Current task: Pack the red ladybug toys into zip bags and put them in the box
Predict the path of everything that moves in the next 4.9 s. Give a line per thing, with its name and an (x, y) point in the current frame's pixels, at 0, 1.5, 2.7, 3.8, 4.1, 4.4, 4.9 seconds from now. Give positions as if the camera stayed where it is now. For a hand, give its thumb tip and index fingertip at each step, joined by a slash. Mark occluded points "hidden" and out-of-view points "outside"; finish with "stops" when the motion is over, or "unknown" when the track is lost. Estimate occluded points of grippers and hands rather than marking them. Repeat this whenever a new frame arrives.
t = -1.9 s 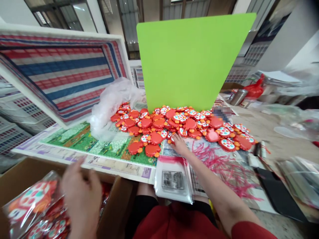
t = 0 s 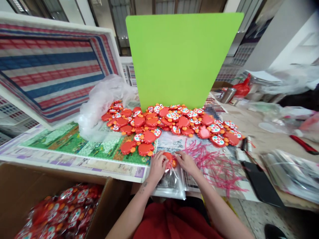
red ladybug toy: (168, 161) (168, 176) (170, 175) (130, 171) outside hidden hidden
clear plastic bag: (168, 175) (168, 174) (169, 173) (130, 170) outside hidden hidden
red ladybug toy: (145, 149) (145, 149) (145, 149) (145, 149) (144, 150) (157, 155) (174, 148)
left hand: (166, 160)/(168, 161) (159, 161)/(162, 161) (163, 160)/(163, 160) (118, 165)/(118, 160) (85, 179)/(86, 168) (160, 176)/(165, 176) (165, 161)/(165, 159)
right hand: (176, 154)/(173, 153) (198, 152)/(195, 151) (185, 156)/(182, 154) (159, 154)/(157, 150) (143, 159)/(140, 147) (154, 149)/(151, 143) (186, 143)/(176, 139)

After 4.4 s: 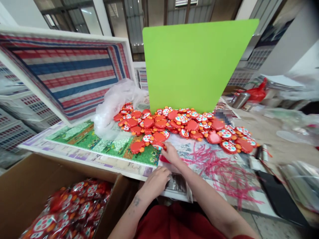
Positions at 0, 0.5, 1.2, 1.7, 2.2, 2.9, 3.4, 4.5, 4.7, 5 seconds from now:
red ladybug toy: (165, 156) (183, 151) (178, 151) (178, 152) (177, 165) (175, 176) (175, 178) (176, 176) (171, 175) (172, 175)
clear plastic bag: (175, 181) (177, 178) (177, 179) (177, 178) (176, 175) (175, 174) (175, 176) (175, 175) stops
pink peel-off strip: hidden hidden hidden hidden hidden (174, 157) hidden (175, 158) (198, 159) (206, 156)
left hand: (168, 177)/(173, 177) (173, 163)/(173, 161) (178, 168)/(178, 167) (178, 167)/(177, 168) (176, 162)/(175, 163) (167, 159)/(166, 156) (168, 162)/(172, 164) (167, 161)/(172, 161) (161, 160)/(164, 162) (166, 162)/(166, 163)
right hand: (162, 150)/(160, 144) (196, 146)/(185, 142) (180, 148)/(184, 148) (179, 150)/(181, 146) (182, 156)/(182, 155) (184, 155)/(182, 150) (169, 158)/(163, 151) (184, 155)/(181, 150) (209, 155)/(208, 153) (211, 154)/(205, 150)

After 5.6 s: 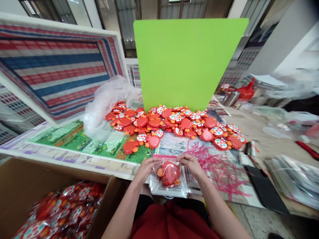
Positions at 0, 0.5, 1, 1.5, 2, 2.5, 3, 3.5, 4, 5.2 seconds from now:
red ladybug toy: (169, 173) (149, 167) hidden hidden hidden hidden hidden hidden hidden hidden
clear plastic bag: (168, 173) (149, 167) hidden hidden hidden hidden hidden hidden hidden hidden
red ladybug toy: (154, 141) (154, 141) (153, 142) (179, 146) (182, 151) (175, 149) (169, 165) (170, 162) (170, 174) (171, 178)
clear plastic bag: hidden (167, 177) (167, 177) (170, 173) (173, 174) (173, 175) (171, 175) (170, 175) (169, 173) (172, 175)
pink peel-off strip: hidden hidden hidden hidden hidden hidden hidden hidden (168, 156) (199, 155)
left hand: (159, 161)/(160, 160) (140, 157)/(140, 155) (137, 170)/(141, 163) (174, 191)/(173, 176) (168, 164)/(168, 162) (170, 166)/(172, 164) (171, 165)/(169, 165) (171, 163)/(170, 165) (163, 159)/(159, 151) (160, 163)/(163, 163)
right hand: (179, 159)/(178, 159) (170, 151)/(170, 148) (152, 146)/(156, 139) (182, 146)/(180, 143) (186, 147)/(183, 144) (179, 148)/(176, 144) (165, 153)/(163, 155) (177, 159)/(173, 154) (180, 156)/(177, 150) (209, 154)/(205, 153)

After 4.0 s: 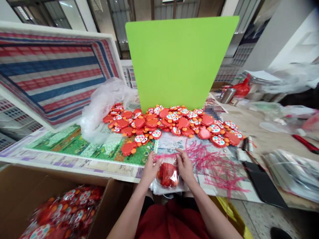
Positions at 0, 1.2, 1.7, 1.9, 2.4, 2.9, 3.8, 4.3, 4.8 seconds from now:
red ladybug toy: (167, 174) (169, 177) (171, 178) (170, 175) (163, 172) (15, 229) hidden hidden hidden
clear plastic bag: (167, 173) (170, 175) (170, 175) (169, 173) (165, 171) (17, 226) hidden hidden hidden
red ladybug toy: (129, 148) (129, 148) (129, 148) (129, 148) (129, 148) (129, 148) (156, 156) (179, 151) (174, 147)
pink peel-off strip: (166, 156) (197, 153) hidden hidden hidden hidden hidden hidden hidden
left hand: (161, 159)/(157, 151) (158, 163)/(161, 163) (163, 163)/(162, 163) (159, 162)/(160, 159) (153, 160)/(153, 158) (79, 181)/(69, 171) (151, 160)/(157, 153) (167, 163)/(166, 162) (164, 159)/(165, 158)
right hand: (178, 155)/(175, 150) (207, 152)/(203, 151) (176, 161)/(173, 159) (180, 160)/(177, 159) (178, 161)/(174, 157) (174, 166)/(173, 156) (175, 154)/(166, 154) (183, 151)/(184, 143) (178, 144)/(179, 140)

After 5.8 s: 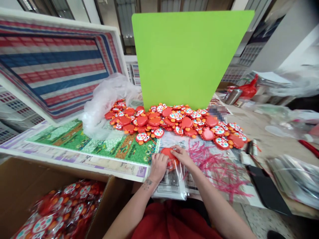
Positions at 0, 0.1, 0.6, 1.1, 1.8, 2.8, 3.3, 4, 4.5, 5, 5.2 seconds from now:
red ladybug toy: (168, 157) (169, 159) (169, 160) (170, 176) (170, 173) (168, 171) (169, 171) (163, 167) (9, 211) hidden hidden
clear plastic bag: (169, 175) (169, 175) (168, 175) (169, 175) (168, 172) (168, 172) (168, 170) (163, 167) (12, 210) hidden hidden
red ladybug toy: (159, 133) (159, 133) (159, 133) (159, 133) (159, 133) (159, 133) (159, 133) (159, 133) (159, 133) (157, 133) (163, 140)
pink peel-off strip: hidden hidden hidden (171, 158) (168, 155) (201, 150) hidden hidden hidden hidden hidden
left hand: (169, 160)/(168, 160) (169, 159)/(167, 159) (167, 162)/(167, 162) (166, 160)/(167, 161) (166, 158)/(168, 157) (162, 160)/(161, 161) (161, 158)/(161, 156) (153, 155)/(150, 154) (70, 165)/(66, 157) (171, 172)/(173, 163) (168, 165)/(168, 161)
right hand: (171, 150)/(170, 149) (171, 152)/(168, 151) (178, 161)/(177, 165) (177, 157)/(177, 161) (173, 157)/(170, 154) (212, 151)/(207, 144) (177, 159)/(176, 158) (173, 155)/(174, 154) (164, 151)/(160, 150) (156, 141)/(156, 133) (160, 145)/(161, 139)

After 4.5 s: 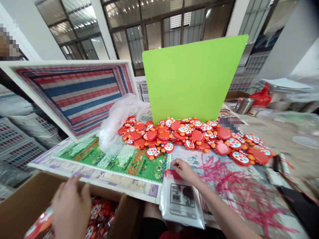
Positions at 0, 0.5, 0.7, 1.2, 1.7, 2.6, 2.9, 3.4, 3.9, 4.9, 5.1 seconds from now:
red ladybug toy: (168, 147) (168, 148) (175, 155) (191, 161) (196, 163) (185, 169) (184, 178) (182, 194) (184, 194) stops
pink peel-off strip: hidden hidden hidden hidden hidden hidden hidden hidden (181, 171) (220, 169) hidden
left hand: (90, 181)/(87, 173) (186, 192)/(187, 181) (181, 183)/(181, 178) (180, 177)/(178, 174) (181, 175)/(179, 174) (184, 177)/(183, 178) (182, 175)/(183, 175) (183, 175)/(184, 176) (177, 173)/(178, 176) (176, 176)/(176, 180) (176, 177)/(176, 179)
right hand: (176, 167)/(172, 166) (167, 156)/(166, 147) (172, 161)/(172, 153) (192, 167)/(188, 157) (196, 169)/(193, 159) (182, 163)/(178, 163) (182, 163)/(180, 165) (188, 172)/(184, 164) (189, 171)/(183, 166) (229, 170)/(222, 163) (203, 168)/(195, 163)

